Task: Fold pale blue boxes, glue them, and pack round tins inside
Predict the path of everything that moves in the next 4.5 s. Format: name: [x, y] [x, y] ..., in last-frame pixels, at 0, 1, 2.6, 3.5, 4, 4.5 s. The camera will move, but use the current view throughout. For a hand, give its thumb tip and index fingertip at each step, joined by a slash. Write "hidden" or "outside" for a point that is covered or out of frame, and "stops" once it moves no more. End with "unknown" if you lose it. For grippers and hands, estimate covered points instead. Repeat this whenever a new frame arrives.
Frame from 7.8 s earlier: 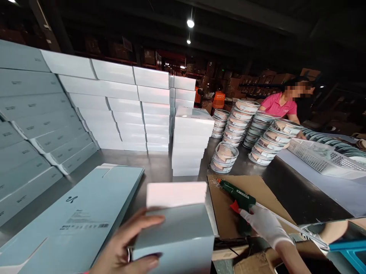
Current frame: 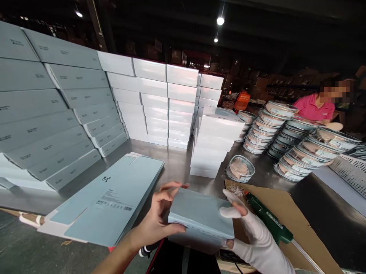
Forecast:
pale blue box: [201, 218] [289, 129] [230, 109] stops
pale blue box: [110, 196] [110, 196] [135, 186] [203, 215] [211, 210] [199, 252]
left hand: [181, 228]/[176, 197] [166, 193]/[168, 186] [108, 171]/[93, 171] [175, 216]/[182, 189] [185, 202]/[186, 183] [182, 259]/[184, 234]
right hand: [225, 237]/[229, 203] [264, 172]/[296, 139] [221, 228]/[221, 214] [237, 217]/[267, 186] [243, 209]/[270, 184] [264, 232]/[279, 245]

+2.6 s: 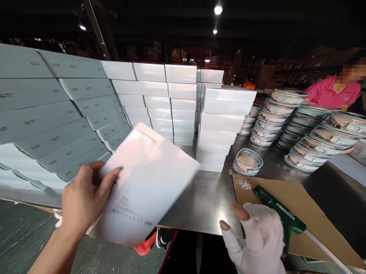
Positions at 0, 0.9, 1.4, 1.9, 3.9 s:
pale blue box: [146, 183] [209, 207] [217, 202] [209, 242] [208, 247]
left hand: [121, 170]/[108, 170] [183, 207]/[188, 184] [191, 194]/[191, 177] [193, 248]/[194, 225] [190, 263]/[193, 231]
right hand: [227, 218]/[226, 205] [242, 208]/[270, 176] [247, 200]/[274, 174] [275, 225]/[292, 237] [253, 257]/[259, 205]

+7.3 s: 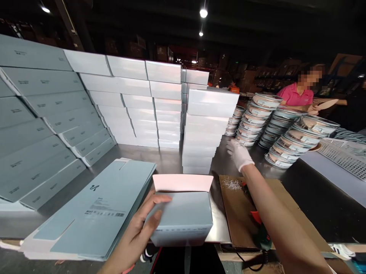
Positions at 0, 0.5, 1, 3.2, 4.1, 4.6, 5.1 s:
green hot glue gun: [260, 225] [260, 225] [270, 213] [250, 204] [244, 204] stops
pale blue box: [182, 212] [177, 210] [177, 210] [187, 208] [176, 212] [205, 134] [228, 76]
left hand: [159, 204]/[169, 200] [166, 224]/[169, 197] [164, 223]/[169, 201] [167, 230]/[178, 201] [149, 208]/[149, 196] [148, 202]/[155, 196] [146, 176]/[148, 169]

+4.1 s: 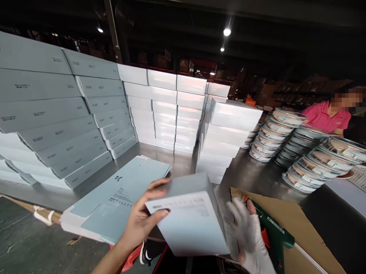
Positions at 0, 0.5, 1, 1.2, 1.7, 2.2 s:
pale blue box: [236, 116] [236, 116] [236, 116] [236, 116] [236, 115] [225, 107]
pale blue box: [192, 215] [226, 144] [252, 93] [252, 93] [252, 94] [233, 90]
stack of pale blue boxes: [221, 150] [221, 150] [221, 150] [221, 150] [227, 134] [219, 122]
left hand: [171, 206]/[171, 195] [170, 200]/[174, 196] [169, 175]/[169, 170] [190, 159]/[190, 157] [207, 152]/[205, 150] [200, 142]/[196, 139]

